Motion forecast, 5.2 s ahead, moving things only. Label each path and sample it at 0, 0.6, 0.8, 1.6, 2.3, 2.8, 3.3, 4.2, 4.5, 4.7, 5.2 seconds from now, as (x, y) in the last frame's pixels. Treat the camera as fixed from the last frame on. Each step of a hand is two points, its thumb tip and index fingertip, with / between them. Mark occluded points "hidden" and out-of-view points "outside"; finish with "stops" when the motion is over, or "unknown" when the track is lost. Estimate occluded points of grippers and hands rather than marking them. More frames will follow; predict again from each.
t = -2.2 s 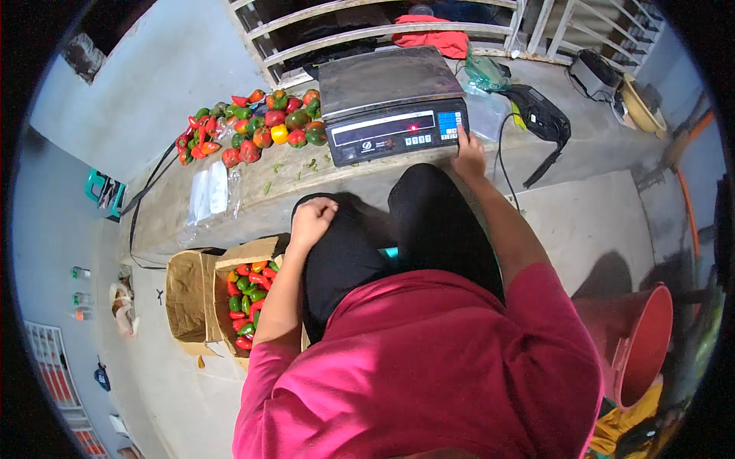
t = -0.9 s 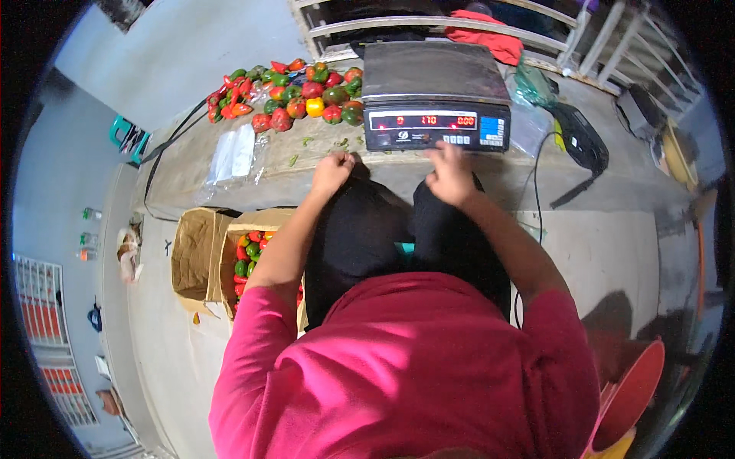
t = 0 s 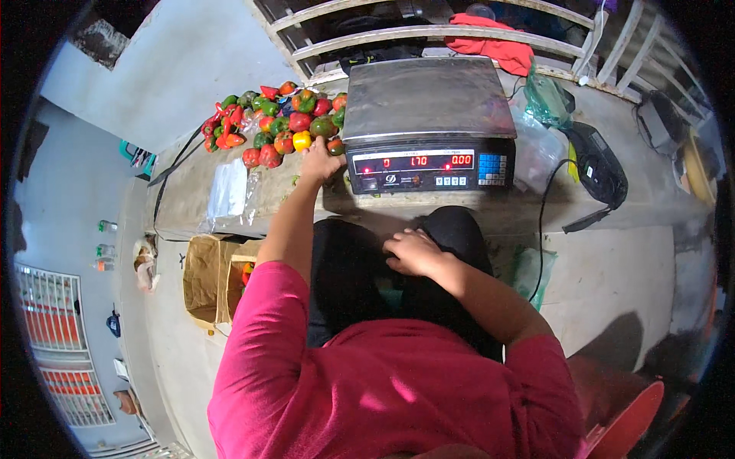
large green pepper with orange patch: (335, 146) (422, 85) (432, 88) stops
round red pepper: hidden hidden hidden (399, 96) (298, 121) hidden hidden hidden (317, 170) stops
small glossy red pepper: (323, 107) (323, 107) (323, 107) (323, 107) (323, 107) (323, 107) (340, 105) (389, 103) (406, 107) stops
left hand: (345, 157)/(321, 140) (429, 104)/(405, 76) (438, 107)/(415, 76) (394, 88)/(382, 67) (320, 126)/(298, 122) (327, 141)/(310, 131) (328, 107)/(326, 94) (401, 122)/(387, 92) (397, 134)/(370, 98) (360, 172)/(336, 143) (348, 196)/(328, 176)

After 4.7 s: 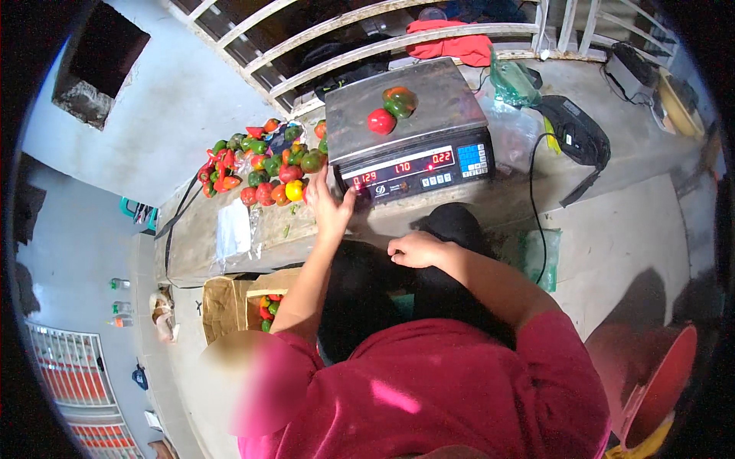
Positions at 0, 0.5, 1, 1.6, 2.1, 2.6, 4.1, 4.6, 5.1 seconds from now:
small glossy red pepper: (381, 120) (381, 120) (382, 122) (323, 215) (330, 178) stops
small dark green pepper: (292, 133) (292, 133) (292, 133) (292, 133) (292, 133) (286, 130) (363, 118) stops
clear plastic bag: (512, 131) (512, 131) (512, 131) (512, 131) (512, 131) (512, 131) (506, 126) (517, 76) (429, 146)
left hand: (351, 191)/(323, 168) (345, 216)/(323, 201) (350, 216)/(336, 204) (313, 203)/(317, 195) (311, 145)/(306, 140) (304, 135)/(303, 128) (358, 262)/(349, 244) (351, 258)/(342, 244) (414, 217)/(374, 179)
right hand: (394, 260)/(394, 255) (398, 259)/(394, 250) (399, 113)/(366, 88) (358, 235)/(331, 213) (457, 214)/(462, 202) (440, 227)/(450, 223) (508, 139)/(507, 138) (529, 35)/(535, 38) (413, 174)/(418, 164)

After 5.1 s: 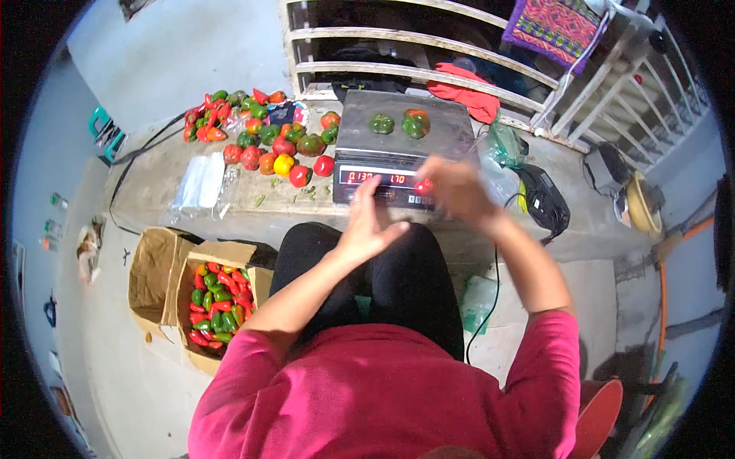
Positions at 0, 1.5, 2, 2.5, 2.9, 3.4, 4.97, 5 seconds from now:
small glossy red pepper: (324, 165) (324, 165) (324, 165) (324, 165) (324, 165) (324, 165) (383, 95) (389, 97)
green pepper with orange tip: (330, 134) hidden (413, 105) (408, 126) stops
clear plastic bag: (462, 161) (404, 276) (402, 269) (404, 274) (399, 276) (394, 274) (385, 274) (385, 273)
left hand: (400, 222)/(378, 177) (413, 271)/(413, 274) (408, 265)/(404, 269) (396, 267)/(395, 268) (396, 265)/(396, 266) (400, 266)/(398, 268) (400, 262)/(400, 262) (399, 262)/(400, 261)
right hand: (422, 183)/(426, 177) (338, 134)/(335, 131) (420, 101)/(428, 108) (428, 112)/(433, 120) (449, 136)/(455, 136) (376, 130)/(381, 108) (375, 105)/(383, 88) (385, 103)/(396, 88)

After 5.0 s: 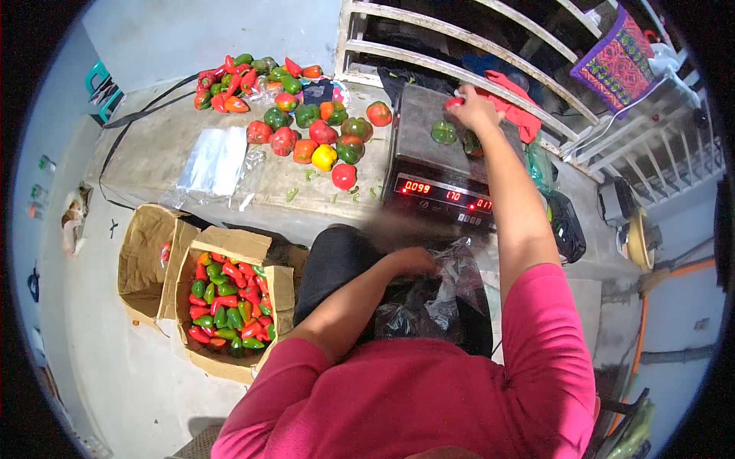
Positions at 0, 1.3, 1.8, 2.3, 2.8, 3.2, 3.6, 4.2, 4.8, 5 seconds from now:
small glossy red pepper: (454, 104) hidden hidden (466, 127) stops
small dark green pepper: (443, 132) (446, 125) (430, 129) (366, 168) stops
green pepper with orange tip: (471, 143) (471, 143) (471, 143) (471, 143) (471, 143) (471, 143) (471, 143) (471, 143) (480, 144) (471, 169)
orange-red pepper: (304, 151) (304, 151) (304, 151) (304, 151) (302, 152) (317, 132) (426, 128) (451, 137) stops
clear plastic bag: (434, 294) (430, 296) (432, 297) (440, 303) (428, 316) (432, 305) (435, 293) stops
left hand: (433, 275)/(432, 272) (433, 273)/(426, 276) (434, 276)/(430, 276) (440, 277)/(441, 273) (450, 278)/(453, 272) (444, 277)/(444, 274) (438, 276)/(429, 277) (425, 280)/(428, 276) (433, 275)/(427, 277) (433, 275)/(426, 275)
right hand: (450, 110)/(461, 95) (454, 143)/(440, 114) (438, 147)/(425, 117) (379, 174)/(372, 156) (311, 166)/(307, 141) (322, 142)/(323, 123) (428, 137)/(420, 119) (490, 120)/(495, 99) (481, 138)/(501, 107) (465, 151)/(491, 112)

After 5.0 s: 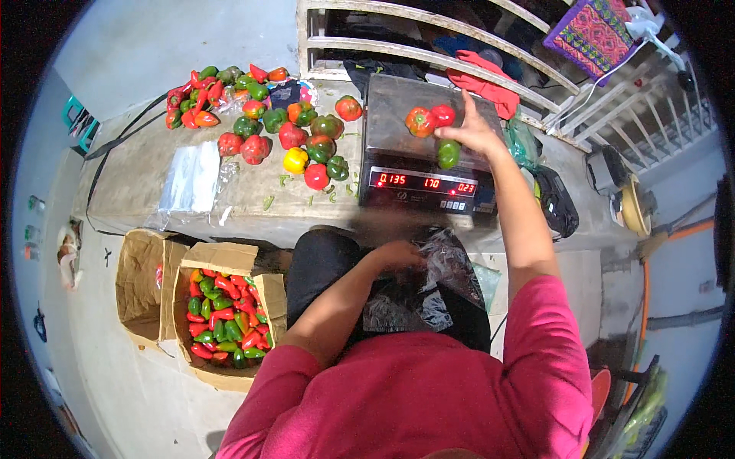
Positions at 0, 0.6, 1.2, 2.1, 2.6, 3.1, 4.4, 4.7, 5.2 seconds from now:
small glossy red pepper: (442, 116) (442, 116) (442, 116) (442, 116) (450, 92) hidden (276, 153) stops
green pepper with orange tip: (448, 153) (395, 217) (359, 225) (471, 135) stops
clear plastic bag: (425, 285) (419, 274) (394, 280) (436, 267) (434, 263) (434, 263) (434, 278) (438, 274) (422, 305)
left hand: (423, 265)/(417, 265) (417, 230)/(408, 232) (403, 221)/(405, 209) (424, 258)/(417, 256) (417, 263)/(410, 258) (420, 257)/(413, 261) (435, 257)/(433, 257) (437, 261)/(433, 259) (449, 257)/(451, 252)
right hand: (440, 134)/(464, 91) (411, 218)/(406, 194) (357, 218)/(354, 207) (475, 125)/(478, 116) (440, 105)/(449, 81) unknown

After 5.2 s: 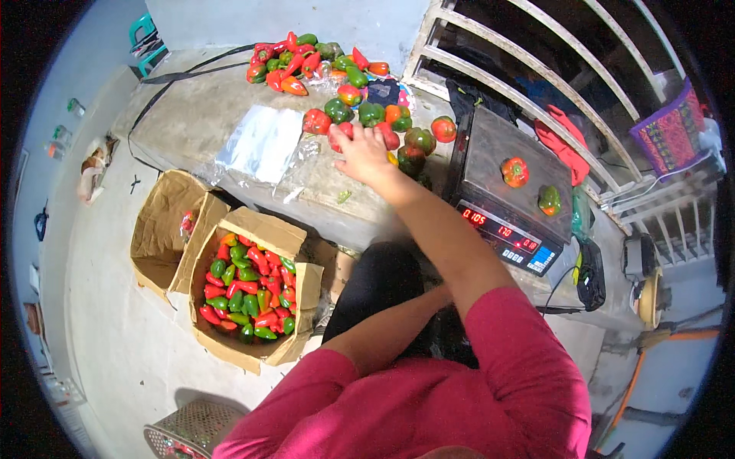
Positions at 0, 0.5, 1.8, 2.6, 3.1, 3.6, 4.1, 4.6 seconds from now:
green pepper with orange tip: (549, 200) (549, 200) (552, 198) (576, 185) (558, 197) hidden hidden hidden
orange-red pepper: (514, 172) (514, 172) (514, 172) (514, 172) (514, 172) (508, 173) (424, 113) (419, 114)
large wrinkled red pepper: (341, 135) (446, 101) (533, 168) stops
clear plastic bag: (446, 335) (481, 311) (475, 295) (480, 297) (484, 299) (486, 306) stops
left hand: (486, 298)/(487, 293) (478, 307)/(471, 303) (453, 293)/(444, 293) (455, 294)/(447, 292) (459, 294)/(450, 293) (464, 299)/(453, 294) (471, 302)/(465, 297) (473, 304)/(469, 299)
right hand: (338, 162)/(336, 127) (440, 119)/(449, 87) (532, 202)/(557, 169) (554, 177)/(587, 169) (538, 198)/(556, 169) (509, 175)/(506, 156) (425, 128)/(430, 103) (414, 156)/(423, 137)

